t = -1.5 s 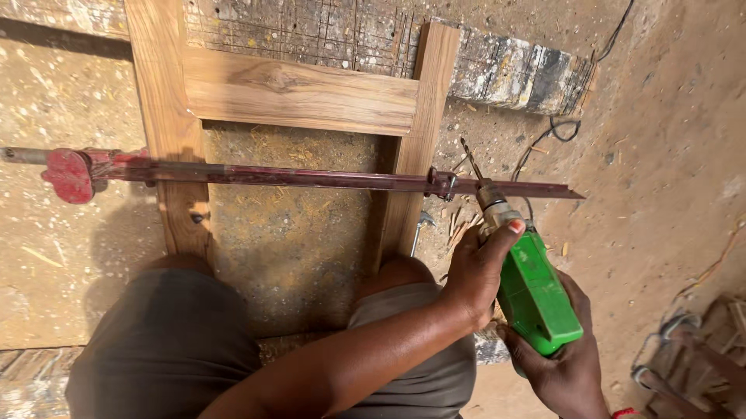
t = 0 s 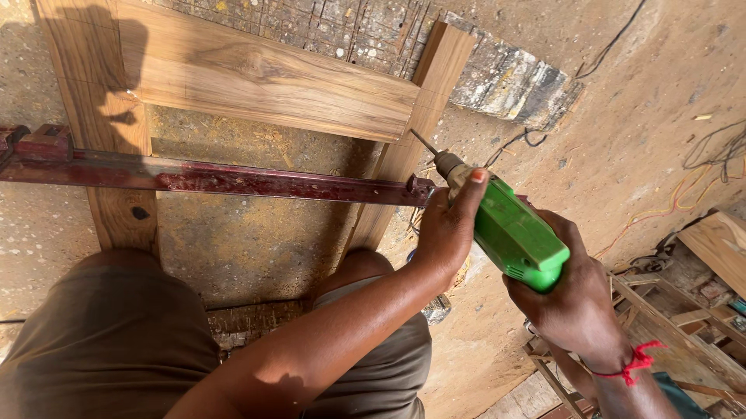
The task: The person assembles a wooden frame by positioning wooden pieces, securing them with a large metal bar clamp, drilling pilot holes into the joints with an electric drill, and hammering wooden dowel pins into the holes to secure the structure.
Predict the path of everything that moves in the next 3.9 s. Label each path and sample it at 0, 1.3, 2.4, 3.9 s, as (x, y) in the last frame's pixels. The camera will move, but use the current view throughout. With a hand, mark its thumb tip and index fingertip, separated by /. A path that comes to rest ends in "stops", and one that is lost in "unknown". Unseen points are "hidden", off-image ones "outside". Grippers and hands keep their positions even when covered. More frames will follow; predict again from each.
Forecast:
green electric drill: (495, 221) (484, 208) (481, 195) (528, 214)
left hand: (479, 176)/(471, 194) (549, 259)/(528, 209) (543, 219)/(517, 201) (607, 260)/(576, 224)
right hand: (512, 275)/(540, 211) (496, 263)/(519, 204) (500, 245)/(515, 201) (541, 261)/(560, 216)

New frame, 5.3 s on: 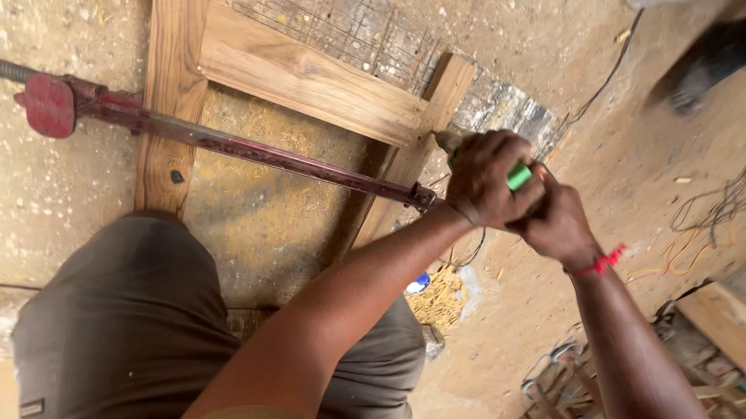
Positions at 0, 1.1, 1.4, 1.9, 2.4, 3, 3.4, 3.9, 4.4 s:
green electric drill: (492, 163) (181, 72) (125, 51) (82, 26) (71, 10) (116, 17) (162, 74) (108, 15) (112, 16)
left hand: (546, 172)/(527, 159) (120, 86)/(115, 30) (58, 48)/outside outside outside (76, 3)/outside (111, 56)/(109, 52) (9, 60)/outside (31, 46)/outside
right hand: (505, 215)/(523, 176) (272, 167)/(276, 60) (206, 134)/(198, 39) (187, 103)/outside (171, 74)/outside (198, 77)/(174, 14) (237, 122)/(229, 67) (192, 122)/outside (188, 120)/outside

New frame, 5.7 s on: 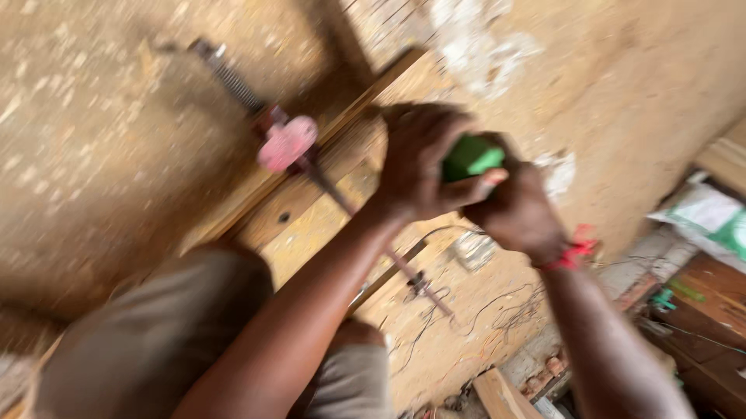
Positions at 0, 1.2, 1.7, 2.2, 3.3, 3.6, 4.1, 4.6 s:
green electric drill: (455, 149) (712, 379) outside (498, 399) (457, 337) stops
wooden dowel pin: hidden hidden hidden hidden (402, 295) (402, 295) (370, 318) (351, 315)
left hand: (502, 182)/(477, 128) (662, 402)/(620, 316) outside (396, 241)/(389, 214) (388, 229)/(386, 205) (394, 229)/(389, 208) (396, 225)/(393, 205) (398, 230)/(398, 211)
right hand: (465, 198)/(471, 155) (649, 335)/(555, 262) outside/(466, 390) (459, 381)/(491, 385) (404, 300)/(408, 300) (389, 295)/(390, 294) (356, 317)/(356, 323) (338, 316)/(337, 319)

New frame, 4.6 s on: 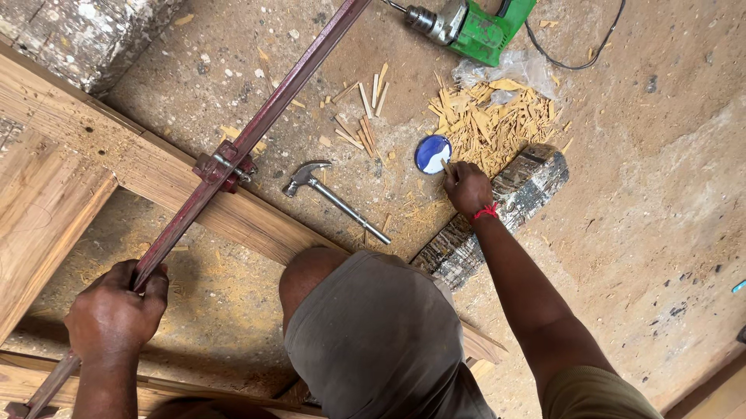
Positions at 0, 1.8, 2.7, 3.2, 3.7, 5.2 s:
steel claw hammer: (335, 199) (335, 199) (324, 200) (377, 202) hidden outside
wooden dowel pin: (445, 166) hidden hidden outside outside (20, 401)
left hand: (162, 270)/(140, 271) (224, 253)/(215, 246) outside outside outside outside
right hand: (450, 177)/(455, 177) (293, 306)/(304, 292) (359, 218)/(370, 208) (388, 222)/(391, 199) unknown

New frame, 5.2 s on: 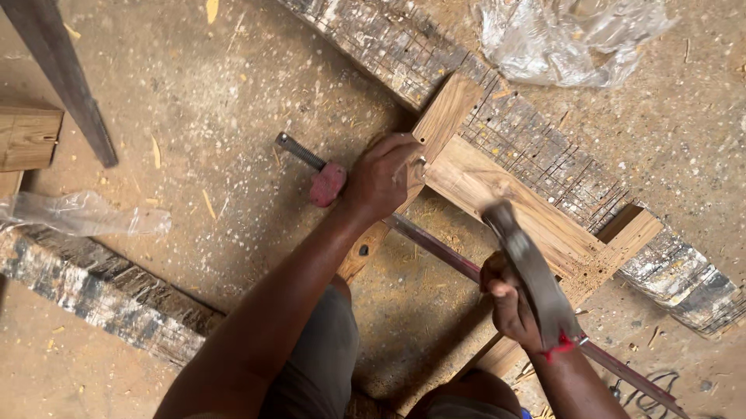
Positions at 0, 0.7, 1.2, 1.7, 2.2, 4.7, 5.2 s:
steel claw hammer: (530, 274) (609, 253) (542, 278) (453, 186) (567, 207) (390, 288) (390, 288)
wooden dowel pin: (421, 161) (398, 154) stops
left hand: (400, 164)/(412, 154) (352, 160)/(350, 153) (354, 161)/(351, 149) (356, 160)/(352, 153) (352, 165)/(348, 154) unknown
right hand: (481, 249)/(483, 239) (496, 261)/(491, 261) (484, 233)/(483, 234) (473, 222)/(482, 214) (487, 229)/(486, 235) outside (511, 412)/outside

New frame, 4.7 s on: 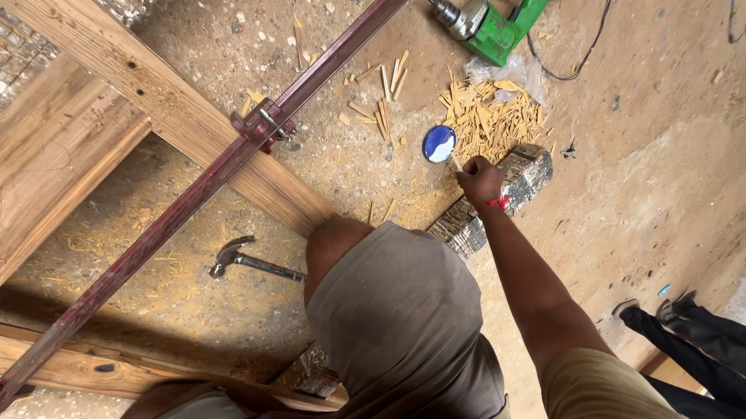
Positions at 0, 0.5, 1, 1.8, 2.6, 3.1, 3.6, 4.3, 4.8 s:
steel claw hammer: (256, 263) (256, 263) (256, 263) (256, 263) (281, 298) (200, 398) outside outside outside
wooden dowel pin: (457, 164) (457, 168) (424, 175) outside outside outside outside outside outside
right hand: (458, 175)/(465, 174) (450, 174)/(464, 175) (434, 190)/(434, 187) (154, 395)/(162, 377) (239, 327)/(235, 303) outside outside outside outside

